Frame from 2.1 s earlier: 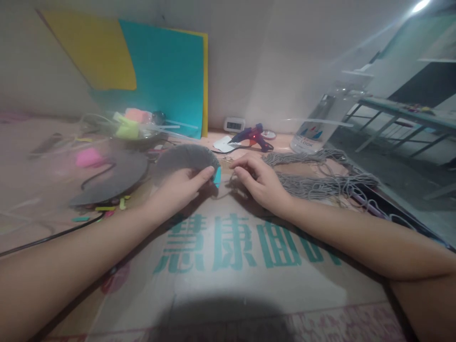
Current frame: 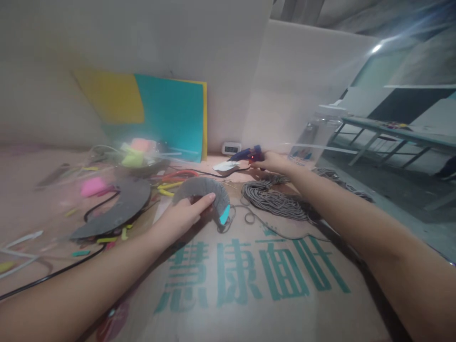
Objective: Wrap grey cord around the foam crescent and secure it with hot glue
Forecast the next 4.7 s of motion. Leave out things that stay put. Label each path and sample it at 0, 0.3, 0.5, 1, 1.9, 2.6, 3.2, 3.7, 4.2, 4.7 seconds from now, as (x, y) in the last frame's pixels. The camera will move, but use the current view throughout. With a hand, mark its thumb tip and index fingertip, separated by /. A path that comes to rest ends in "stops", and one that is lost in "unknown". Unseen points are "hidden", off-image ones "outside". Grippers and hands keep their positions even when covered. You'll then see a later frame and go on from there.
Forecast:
blue hot glue gun: (249, 155) (263, 152) (269, 180) (265, 191) (259, 213) (260, 213) (261, 210) (261, 209) (262, 207) (263, 205)
right hand: (252, 166)/(252, 163) (256, 168)/(254, 169) (256, 193)/(253, 194) unknown

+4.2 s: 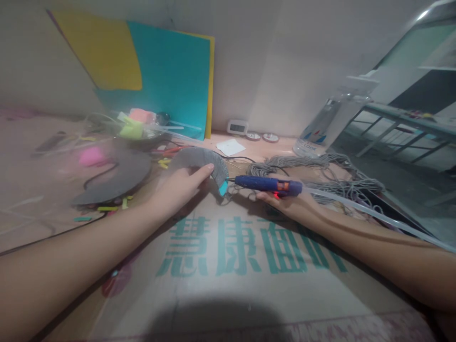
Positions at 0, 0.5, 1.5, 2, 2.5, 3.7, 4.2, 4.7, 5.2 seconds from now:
cord-wrapped foam crescent with teal tip: (202, 157) (201, 158) (203, 158) (204, 158) (201, 156) (207, 160) (211, 164) (225, 156) (221, 154)
blue hot glue gun: (270, 186) (271, 183) (272, 117) (247, 134) stops
grey cord: (252, 197) (252, 197) (252, 197) (252, 197) (252, 197) (233, 186) (235, 185) (238, 178) (234, 185)
left hand: (213, 166)/(203, 186) (213, 166)/(205, 184) (214, 166)/(207, 184) (214, 167)/(206, 186) (212, 165)/(208, 182) (217, 169)/(205, 191) (223, 177)/(210, 194) (231, 199)/(229, 173) (220, 192)/(227, 171)

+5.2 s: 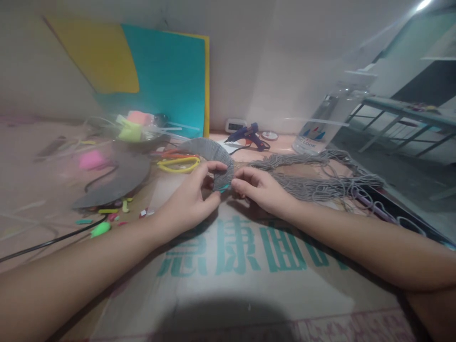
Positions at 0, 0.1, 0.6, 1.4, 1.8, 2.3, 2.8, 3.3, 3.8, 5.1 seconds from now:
cord-wrapped foam crescent with teal tip: (218, 154) (217, 153) (218, 156) (220, 156) (221, 155) (222, 155) (228, 161) (226, 159) stops
grey cord: (233, 184) (231, 187) (231, 186) (230, 187) (228, 188) (229, 188) (215, 178) (218, 179) (220, 181) (229, 186)
left hand: (219, 192)/(225, 170) (218, 190)/(223, 170) (216, 194)/(225, 173) (220, 193)/(225, 175) (221, 193)/(224, 176) (226, 193)/(225, 176) (213, 168)/(215, 180) (221, 174)/(215, 187) (221, 177)/(214, 191) (221, 195)/(225, 179)

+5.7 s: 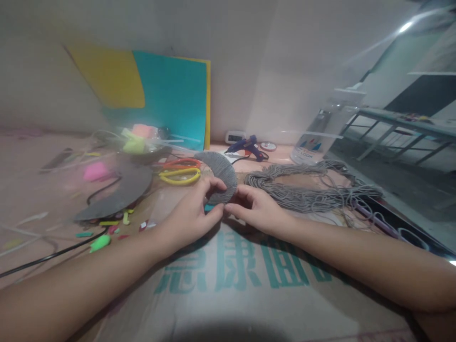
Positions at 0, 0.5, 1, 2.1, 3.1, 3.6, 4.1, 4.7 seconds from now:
grey cord: (226, 206) (229, 201) (228, 202) (212, 190) (211, 186) (214, 188) (214, 191) (212, 185)
left hand: (220, 204)/(223, 191) (219, 205)/(224, 186) (220, 203)/(223, 189) (209, 180)/(215, 192) (208, 178)/(213, 187) (211, 189)/(211, 184) (211, 190)/(212, 189) (212, 180)/(217, 180)
right hand: (224, 209)/(227, 206) (227, 201)/(233, 204) (228, 203)/(230, 208) (231, 193)/(238, 197) stops

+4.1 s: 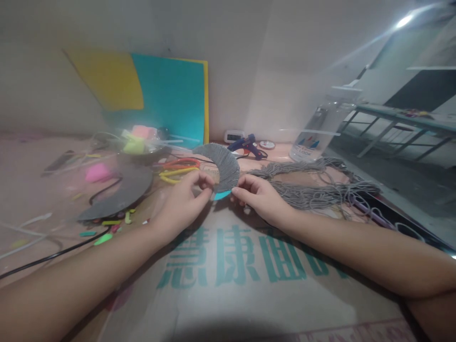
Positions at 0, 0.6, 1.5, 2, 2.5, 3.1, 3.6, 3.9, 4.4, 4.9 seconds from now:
cord-wrapped foam crescent with teal tip: (227, 163) (227, 163) (227, 165) (226, 165) (226, 167) (225, 165) (225, 164) (227, 163) (212, 168) (198, 172)
grey cord: (214, 189) (212, 183) (213, 192) (214, 186) (214, 184) (222, 192) (222, 193) (214, 186) (229, 196) (231, 190)
left hand: (211, 189)/(212, 187) (211, 179)/(217, 178) (208, 190)/(207, 191) (212, 185)/(213, 182) (213, 183)/(215, 173) (222, 194)/(223, 179) (222, 195)/(223, 180) (212, 180)/(214, 185) (226, 190)/(214, 193) (219, 185)/(218, 180)

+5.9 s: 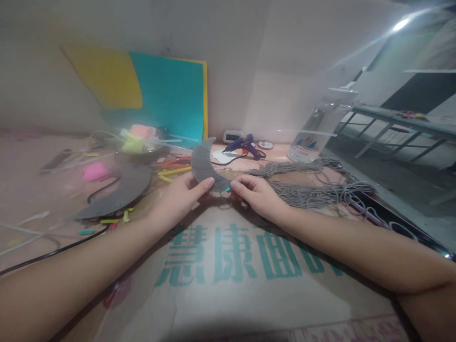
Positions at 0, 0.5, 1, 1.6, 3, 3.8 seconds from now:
blue hot glue gun: (244, 144) (244, 144) (244, 144) (243, 143) (265, 190) (259, 192)
grey cord: (232, 184) (242, 176) (248, 210) (248, 210) hidden hidden
right hand: (229, 182)/(234, 195) (244, 165)/(243, 174) (271, 149)/(269, 145) (248, 155)/(249, 152) (252, 199)/(257, 198) (247, 200)/(260, 200)

